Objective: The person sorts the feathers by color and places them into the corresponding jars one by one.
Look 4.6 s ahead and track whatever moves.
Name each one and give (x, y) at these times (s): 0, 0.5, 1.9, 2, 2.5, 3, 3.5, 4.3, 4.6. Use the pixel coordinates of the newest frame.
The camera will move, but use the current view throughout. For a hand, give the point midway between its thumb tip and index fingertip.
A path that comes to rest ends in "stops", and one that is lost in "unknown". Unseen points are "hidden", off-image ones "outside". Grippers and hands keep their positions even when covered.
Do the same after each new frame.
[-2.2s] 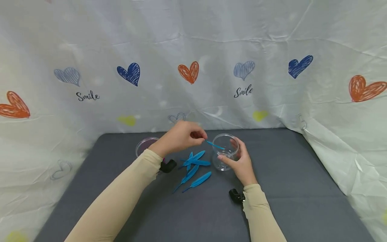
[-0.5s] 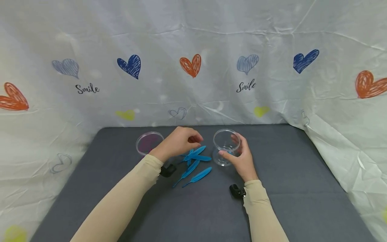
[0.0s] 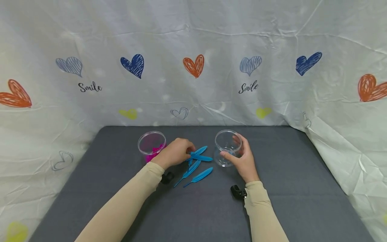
blue feather: (202, 158) (202, 158) (204, 140) (203, 135) (217, 135) (225, 142) hidden hidden hidden
left hand: (182, 153) (182, 155) (181, 137) (181, 133) (198, 132) (209, 138) (209, 141) (177, 156) (175, 159)

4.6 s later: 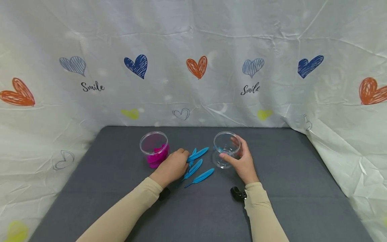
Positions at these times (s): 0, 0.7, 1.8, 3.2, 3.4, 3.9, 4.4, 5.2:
blue feather: (199, 154) (197, 153) (216, 139) (225, 148) stops
left hand: (177, 160) (174, 161) (188, 138) (211, 142) (209, 140) (192, 147) (180, 158) (176, 164)

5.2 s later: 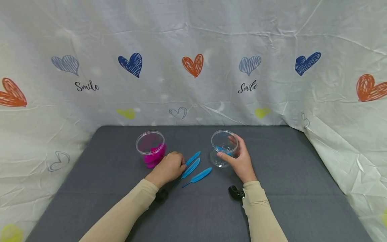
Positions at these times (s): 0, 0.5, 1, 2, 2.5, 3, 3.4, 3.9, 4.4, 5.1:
blue feather: (193, 159) (194, 160) (196, 148) (220, 136) (223, 140) (223, 149) hidden hidden hidden hidden
left hand: (173, 164) (172, 165) (176, 151) (201, 135) (205, 137) (201, 139) (185, 154) (168, 176) (166, 179) (167, 172)

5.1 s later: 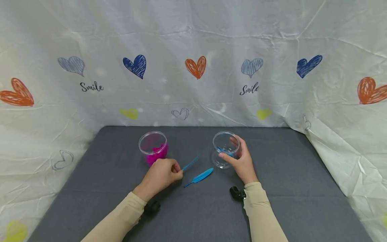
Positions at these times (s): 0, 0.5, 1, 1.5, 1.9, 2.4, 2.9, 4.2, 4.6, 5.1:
blue feather: (191, 163) (202, 143) (220, 141) (224, 145) (226, 147) hidden hidden hidden hidden hidden
blue feather: (203, 175) (203, 175) (203, 175) (203, 175) (203, 175) (203, 175) (203, 175) (200, 172) (198, 152) (218, 141)
left hand: (169, 172) (177, 153) (196, 143) (204, 141) (208, 141) (201, 140) (183, 173) (176, 176) (177, 158) (194, 144)

